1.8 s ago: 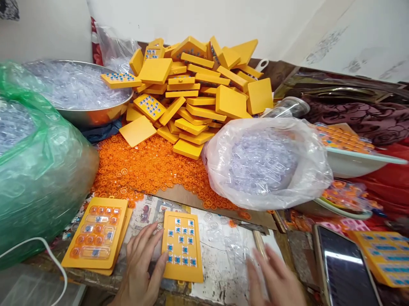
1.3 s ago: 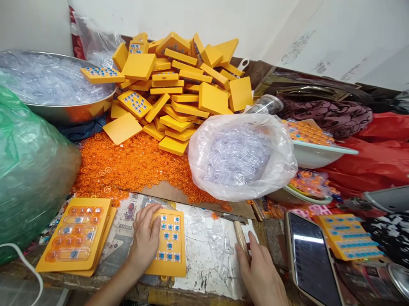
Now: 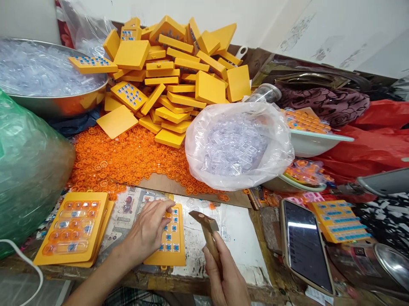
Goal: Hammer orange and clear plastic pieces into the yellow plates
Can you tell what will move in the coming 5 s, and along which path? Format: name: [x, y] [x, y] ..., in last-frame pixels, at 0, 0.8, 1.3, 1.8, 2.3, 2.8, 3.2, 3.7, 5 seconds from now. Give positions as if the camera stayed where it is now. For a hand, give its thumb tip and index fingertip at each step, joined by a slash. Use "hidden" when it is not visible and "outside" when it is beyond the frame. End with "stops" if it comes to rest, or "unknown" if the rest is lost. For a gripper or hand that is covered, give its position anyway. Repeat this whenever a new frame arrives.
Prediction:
wooden-handled hammer: [212, 243] [192, 228] [212, 234] [212, 234] [211, 238] [211, 243] [179, 235] [203, 228] [186, 235]
small orange plastic ring: hidden hidden hidden hidden hidden [166, 194] [162, 218] stops
left hand: [163, 218]/[173, 208] [171, 212]/[178, 197] [149, 180]/[156, 178] [160, 179]/[164, 180] [169, 185]/[170, 188] [163, 197]/[170, 187] [162, 218]/[165, 198] [155, 181]/[160, 180] [167, 219]/[173, 193]
right hand: [208, 253]/[208, 228] [196, 242]/[192, 215] [208, 244]/[211, 224] [207, 245]/[210, 228] [207, 249]/[211, 231] [206, 258]/[210, 236] [183, 250]/[177, 225] [200, 242]/[202, 221] [192, 251]/[186, 223]

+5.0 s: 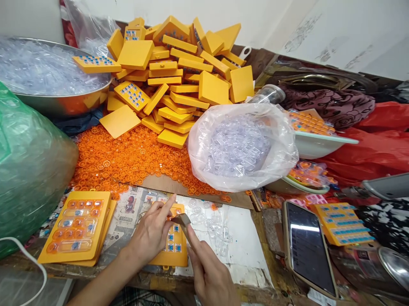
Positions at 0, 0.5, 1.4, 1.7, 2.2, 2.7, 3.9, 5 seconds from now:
wooden-handled hammer: [189, 235] [205, 238] [197, 241] [195, 238] [212, 238] [212, 241] [174, 252] [202, 247]
left hand: [170, 219]/[176, 193] [143, 184]/[150, 179] [179, 224]/[185, 203] [177, 221]/[181, 197] [163, 182]/[168, 179] [164, 180]/[170, 180] [151, 235]/[155, 212] [146, 188]/[151, 181]
right hand: [195, 252]/[189, 224] [201, 251]/[204, 227] [201, 259]/[199, 231] [201, 257]/[197, 230] [208, 253]/[210, 230] [207, 256]/[211, 234] [182, 274]/[173, 243] [200, 265]/[203, 239]

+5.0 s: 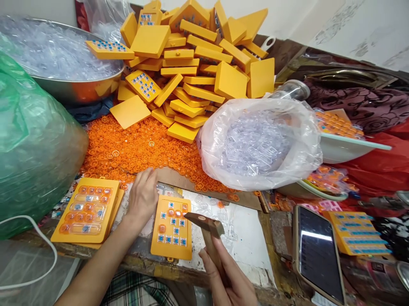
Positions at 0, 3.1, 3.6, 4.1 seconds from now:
wooden-handled hammer: [210, 243] hidden [231, 261] [223, 256]
left hand: [154, 181]/[158, 174] [172, 241]/[179, 211] [183, 179]/[188, 176] [184, 183]/[190, 182]

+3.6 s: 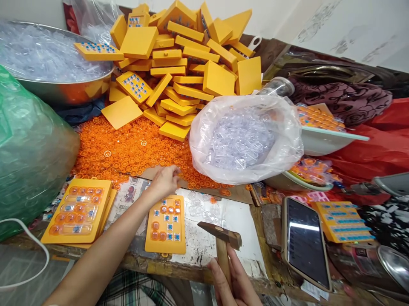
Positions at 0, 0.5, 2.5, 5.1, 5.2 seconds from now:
wooden-handled hammer: [222, 253] [215, 248] hidden [209, 238] [212, 236]
small orange plastic ring: hidden [177, 181] [181, 245] stops
left hand: [176, 176]/[181, 173] [177, 180]/[183, 179] [176, 193]/[177, 195] [148, 203]/[148, 189] [151, 202]/[151, 190]
right hand: [213, 264]/[219, 245] [206, 257]/[212, 240] unknown

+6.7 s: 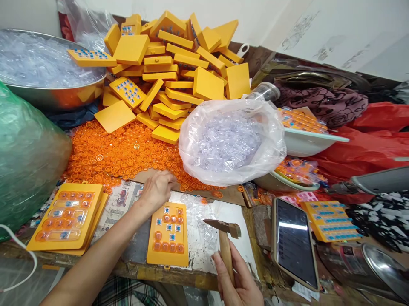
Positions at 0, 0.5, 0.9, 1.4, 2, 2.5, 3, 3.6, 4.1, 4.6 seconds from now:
wooden-handled hammer: [225, 247] [221, 244] [220, 241] [218, 242] [182, 242] [217, 245] [223, 230] [228, 217] [230, 237] [230, 237]
yellow plate with blue studs: [169, 234] [169, 234] [169, 234] [169, 234] [169, 234] [168, 232] [161, 231] [163, 232] [168, 230] [167, 229]
clear plastic clip: hidden hidden hidden hidden hidden hidden hidden hidden [206, 219] [198, 226]
small orange plastic ring: hidden hidden hidden [175, 191] [165, 223] [161, 221] stops
right hand: [216, 254]/[221, 237] [213, 250]/[219, 235] [211, 246]/[218, 232] [213, 253]/[219, 235] [194, 266]/[188, 237] [210, 252]/[221, 234] unknown

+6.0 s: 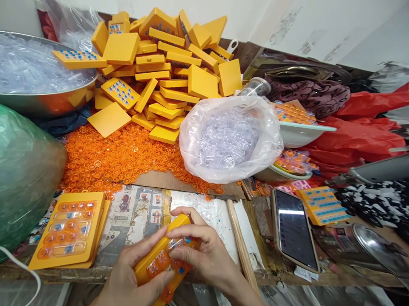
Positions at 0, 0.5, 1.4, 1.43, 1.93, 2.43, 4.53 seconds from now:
yellow plate with blue studs: [164, 258] [150, 253] [145, 243] [145, 243] [132, 219] [132, 200] hidden
clear plastic clip: [175, 244] [159, 252] [152, 240] [153, 238] hidden hidden hidden
left hand: [168, 265]/[167, 228] [151, 260]/[152, 237] [144, 249]/[146, 234] [144, 248]/[147, 234] [117, 216]/[113, 197] [39, 33]/[21, 25] outside
right hand: [170, 253]/[166, 237] [157, 271]/[161, 249] [145, 255]/[161, 240] [145, 252]/[164, 237] [121, 195]/[128, 190] [53, 64]/[62, 59] unknown

